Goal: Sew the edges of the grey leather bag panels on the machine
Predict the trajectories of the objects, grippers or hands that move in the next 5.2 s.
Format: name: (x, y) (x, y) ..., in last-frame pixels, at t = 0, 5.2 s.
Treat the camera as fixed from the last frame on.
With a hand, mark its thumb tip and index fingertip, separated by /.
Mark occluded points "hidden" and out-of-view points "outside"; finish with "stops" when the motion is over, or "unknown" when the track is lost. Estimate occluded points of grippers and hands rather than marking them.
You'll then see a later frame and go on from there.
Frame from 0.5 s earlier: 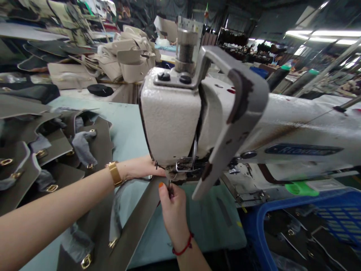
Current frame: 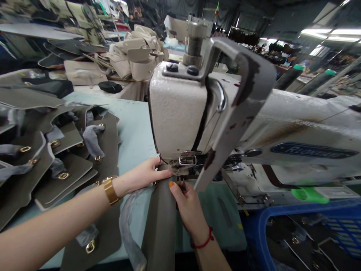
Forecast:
grey leather bag panel with wrapped handle: (96, 230) (108, 226)
left hand: (175, 172)/(178, 163) (116, 260)/(148, 230)
right hand: (171, 182)/(170, 193) (129, 270)/(124, 260)

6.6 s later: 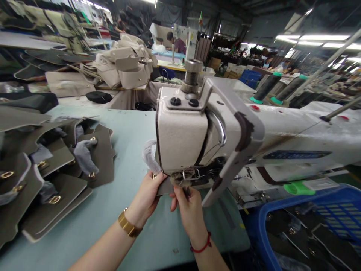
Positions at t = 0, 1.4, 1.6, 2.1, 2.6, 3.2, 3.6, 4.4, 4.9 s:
grey leather bag panel with wrapped handle: (163, 181) (160, 178) (159, 178) (157, 174) (155, 172) (149, 163) (142, 182) (143, 191) (143, 191)
small dark thread snips: (187, 193) (186, 193) (185, 193) (185, 201) (184, 207) (188, 211) (193, 209) (203, 222) hidden
left hand: (171, 172)/(170, 168) (171, 180)/(171, 186) (171, 180)/(170, 185) (169, 179)/(169, 181) (170, 180)/(166, 184) (170, 182)/(168, 187) (175, 190)/(178, 203) unknown
right hand: (175, 184)/(173, 204) (177, 184)/(174, 207) (176, 183)/(172, 207) (175, 192)/(171, 214) (173, 198)/(170, 222) (175, 200)/(173, 220) (181, 201)/(176, 215) (191, 213)/(188, 228) (182, 218)/(180, 217)

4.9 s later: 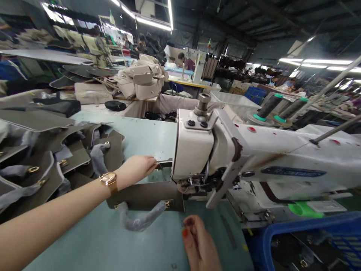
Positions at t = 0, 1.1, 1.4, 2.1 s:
grey leather bag panel with wrapped handle: (147, 197) (147, 197) (146, 196) (138, 207)
small dark thread snips: hidden (194, 235) (192, 216) (185, 216)
left hand: (155, 166)/(150, 170) (157, 144)/(160, 130) unknown
right hand: (184, 227)/(181, 226) (183, 225)/(180, 235) (186, 210)/(182, 206) (177, 210)/(174, 225)

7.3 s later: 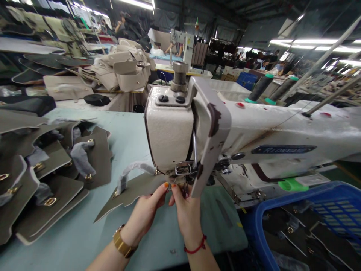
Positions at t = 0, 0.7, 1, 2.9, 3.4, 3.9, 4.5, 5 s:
grey leather bag panel with wrapped handle: (138, 190) (136, 189) (136, 189) (148, 209) (135, 218) (158, 225) (170, 224) (170, 231)
small dark thread snips: (185, 191) (186, 203) (183, 215) (190, 214) (171, 193) (182, 195) (185, 208) (189, 221)
left hand: (166, 185)/(164, 197) (169, 184)/(168, 193) (169, 182)/(161, 196) (164, 207)/(168, 211) unknown
right hand: (174, 182)/(174, 201) (175, 193)/(175, 211) (173, 208)/(172, 221) (179, 205)/(173, 214) (163, 186)/(158, 196) (171, 189)/(168, 199) (174, 191)/(181, 201) (176, 217)/(180, 231)

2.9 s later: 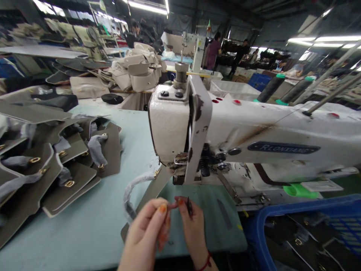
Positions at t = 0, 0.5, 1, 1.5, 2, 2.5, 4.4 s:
grey leather bag panel with wrapped handle: (149, 196) (138, 204) (157, 212) (169, 212) (169, 220) (169, 220) (162, 200)
small dark thread snips: (190, 208) (172, 187) (182, 189) (185, 201) (187, 214) (187, 217) (188, 186)
right hand: (179, 198)/(173, 206) (165, 179)/(160, 188) (172, 182)/(169, 191) (175, 184)/(181, 194) (175, 208)/(178, 222) (173, 212)/(170, 221) (176, 178)/(173, 189)

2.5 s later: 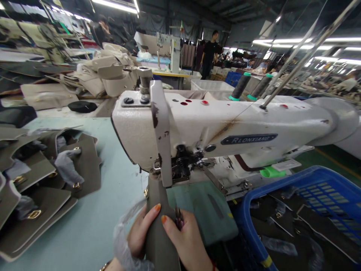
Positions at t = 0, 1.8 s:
grey leather bag panel with wrapped handle: (161, 226) (150, 208)
small dark thread snips: (179, 218) (176, 187)
right hand: (164, 217)/(162, 227) (163, 182)/(161, 194)

